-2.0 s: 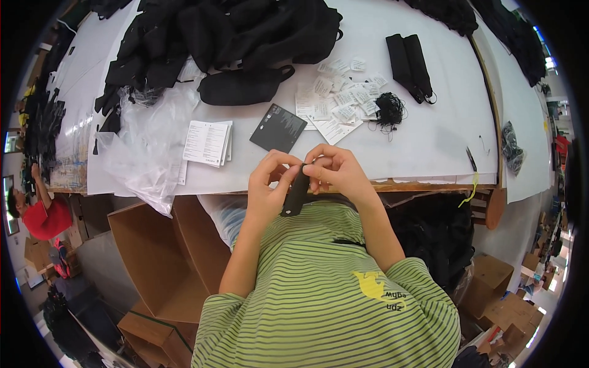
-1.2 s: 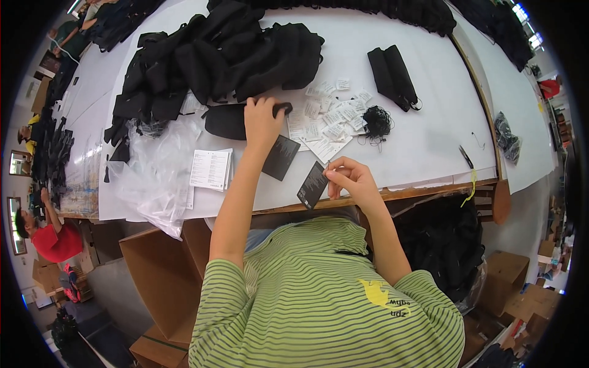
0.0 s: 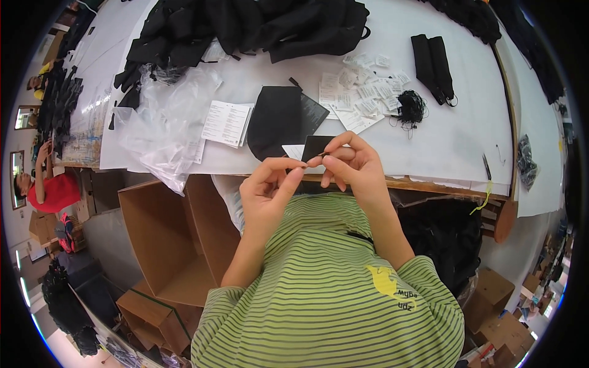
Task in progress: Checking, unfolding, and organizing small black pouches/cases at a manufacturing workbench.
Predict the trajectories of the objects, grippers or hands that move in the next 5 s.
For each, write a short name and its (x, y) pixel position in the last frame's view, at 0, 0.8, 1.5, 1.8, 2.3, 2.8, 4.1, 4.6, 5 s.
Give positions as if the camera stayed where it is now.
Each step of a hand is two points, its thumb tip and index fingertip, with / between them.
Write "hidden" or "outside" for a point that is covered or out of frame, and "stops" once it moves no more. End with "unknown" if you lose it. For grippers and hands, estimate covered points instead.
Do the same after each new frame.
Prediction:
black zippered pouch: (275, 122) (275, 122) (311, 130) (312, 126) (294, 146) (293, 134) (330, 206) (321, 183) (316, 190)
black and white hang tags with string: (316, 149) (313, 169) (373, 134) (374, 151) (350, 144) (341, 131) (398, 117) hidden hidden
left hand: (295, 169)/(295, 163) (303, 177)/(301, 176) (287, 114)/(313, 108) (286, 115)/(306, 99) (278, 155)/(281, 144) (286, 147)/(283, 136) (317, 226)/(307, 218) (321, 211)/(318, 199) (344, 106)/(342, 91)
right hand: (325, 157)/(329, 153) (316, 167)/(316, 168) (372, 141)/(367, 145) (389, 141)/(385, 146) (365, 136)/(365, 127) (340, 144)/(349, 117) (405, 114)/(402, 126) (332, 203)/(337, 189) (341, 211)/(345, 200)

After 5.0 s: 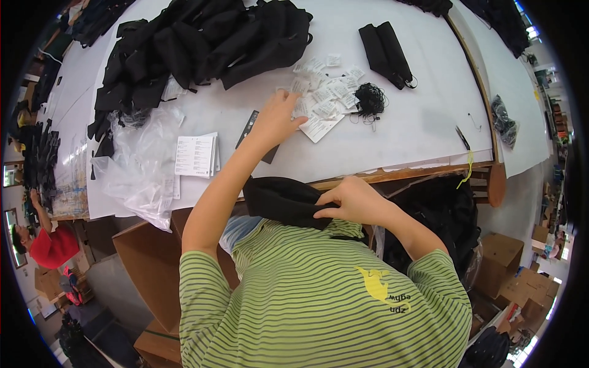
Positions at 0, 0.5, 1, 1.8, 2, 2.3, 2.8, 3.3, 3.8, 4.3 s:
black zippered pouch: (287, 202) (306, 167) (245, 141) (291, 169) (269, 156) (239, 152) (243, 139) (260, 152) (294, 136) (408, 51)
small white desiccant packet: (296, 103) (292, 147) hidden hidden hidden hidden hidden hidden hidden hidden
left hand: (303, 115)/(299, 100) (300, 167)/(298, 152) (253, 144)/(247, 126) (310, 175)/(302, 150) (272, 148)/(278, 138) (236, 143)/(248, 133) (223, 141)/(237, 124) (207, 143)/(203, 130) (225, 149)/(230, 139) (196, 157)/(173, 145)
right hand: (319, 217)/(321, 206) (340, 184)/(340, 175) (305, 174)/(306, 160) (325, 115)/(327, 108) (303, 153)/(305, 148) (287, 196)/(292, 193) (288, 196)/(287, 158) (304, 176)/(296, 154) (334, 133)/(334, 114) (413, 60)/(415, 63)

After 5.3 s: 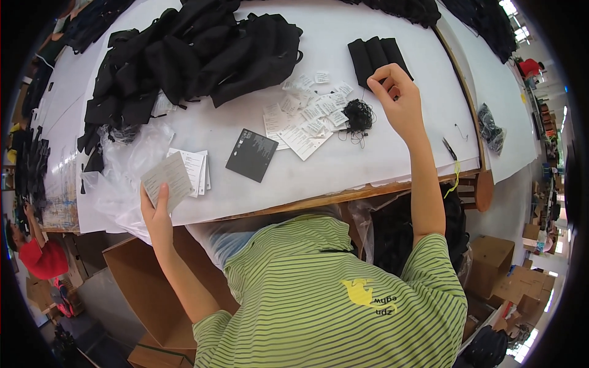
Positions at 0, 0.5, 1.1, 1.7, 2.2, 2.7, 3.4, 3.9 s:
black and white hang tags: (167, 182) (217, 193) (235, 199) (267, 201) (272, 205) (269, 199) (272, 197) (270, 206)
black tag string: hidden (331, 161) (334, 162) (339, 145) (337, 142) (319, 145) (310, 155) (288, 183)
left hand: (163, 182)/(157, 174) (237, 201)/(218, 177) (254, 206)/(240, 186) (279, 207)/(274, 191) (284, 213)/(280, 195) (279, 197)/(273, 187) (280, 195)/(273, 187) (278, 201)/(273, 189)
right hand: (372, 82)/(375, 83) (347, 157)/(351, 157) (360, 162)/(363, 157) (361, 133)/(363, 138) (347, 131)/(351, 127) (324, 155)/(327, 127) (314, 169)/(317, 133) (289, 190)/(282, 167)

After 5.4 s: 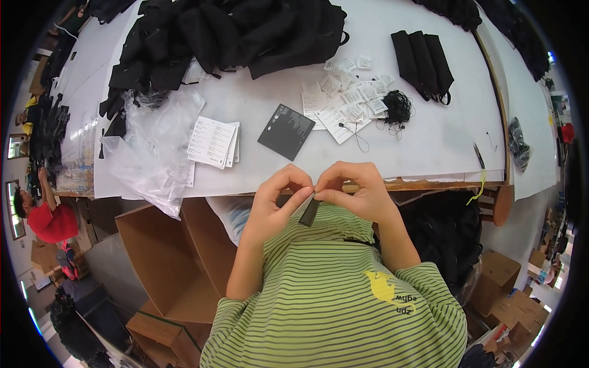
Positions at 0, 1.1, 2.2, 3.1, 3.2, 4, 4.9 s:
black zippered pouch: (295, 55) (279, 78) (275, 138) (275, 138) (275, 138) (305, 140) (289, 158)
black and white hang tags: (308, 211) (342, 161) (309, 176) (304, 170) (304, 168) (347, 133) (325, 144)
black tag string: (314, 191) (353, 159) (303, 172) (308, 177) (307, 178) (358, 158) (338, 154)
left hand: (309, 190)/(309, 188) (326, 80)/(323, 78) (269, 176)/(268, 172) (305, 186)/(302, 181) (306, 187)/(303, 182) (280, 132)/(308, 118) (268, 164)/(276, 151)
right hand: (318, 195)/(322, 188) (354, 161)/(354, 162) (329, 168)/(331, 160) (313, 168)/(314, 170) (311, 170)/(313, 170) (377, 145)/(379, 155) (350, 169)/(339, 136)

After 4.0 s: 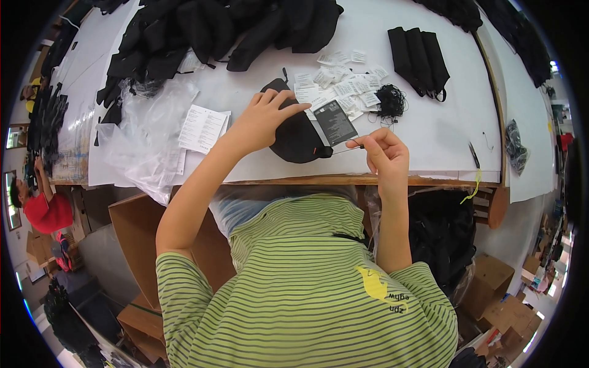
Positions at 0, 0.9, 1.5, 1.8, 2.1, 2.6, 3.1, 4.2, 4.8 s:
black zippered pouch: (294, 132) (277, 148) (274, 151) (273, 150) (279, 144) (275, 146) (275, 145) (270, 135) (277, 133)
black and white hang tags: (335, 123) (315, 135) (354, 138) (387, 154) (403, 136) (367, 100) (365, 92) hidden hidden
black tag string: (346, 149) (327, 145) (333, 139) (350, 152) (357, 136) (341, 137) (342, 129) hidden hidden
left hand: (271, 123)/(299, 110) (257, 154)/(265, 141) (260, 170)/(268, 144) (264, 166)/(270, 137) (267, 156)/(271, 135) (270, 156)/(272, 145) (271, 155)/(271, 146) (275, 150)/(277, 139) (301, 85)/(301, 72)
right hand: (366, 136)/(368, 147) (339, 161)/(329, 127) (346, 136)/(352, 134) (379, 153)/(378, 147) (403, 137)/(402, 136) (377, 87)/(359, 100) (373, 88)/(362, 97) (289, 149)/(292, 137) (302, 149)/(314, 141)

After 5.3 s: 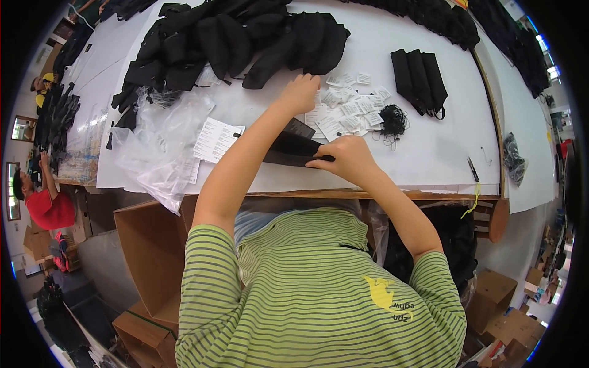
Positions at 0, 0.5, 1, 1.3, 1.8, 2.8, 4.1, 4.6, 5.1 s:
black zippered pouch: (291, 149) (296, 152) (299, 152) (300, 153) (267, 136) (296, 157) (256, 143) (262, 145) (257, 145)
small white desiccant packet: (319, 91) (298, 133) hidden hidden hidden hidden hidden hidden hidden
left hand: (308, 100)/(316, 93) (300, 142)/(301, 132) (295, 148)/(292, 141) (295, 148)/(293, 143) (279, 144)/(269, 130) (301, 160)/(301, 148) (249, 135)/(263, 135) (258, 140)/(269, 135) (248, 141)/(263, 137)
right hand: (311, 166)/(324, 158) (313, 164)/(323, 156) (317, 156)/(324, 142) (325, 156)/(331, 149) (317, 161)/(316, 161) (321, 129)/(324, 123) (297, 183)/(291, 174) (292, 175)/(291, 169) (288, 188)/(275, 168)

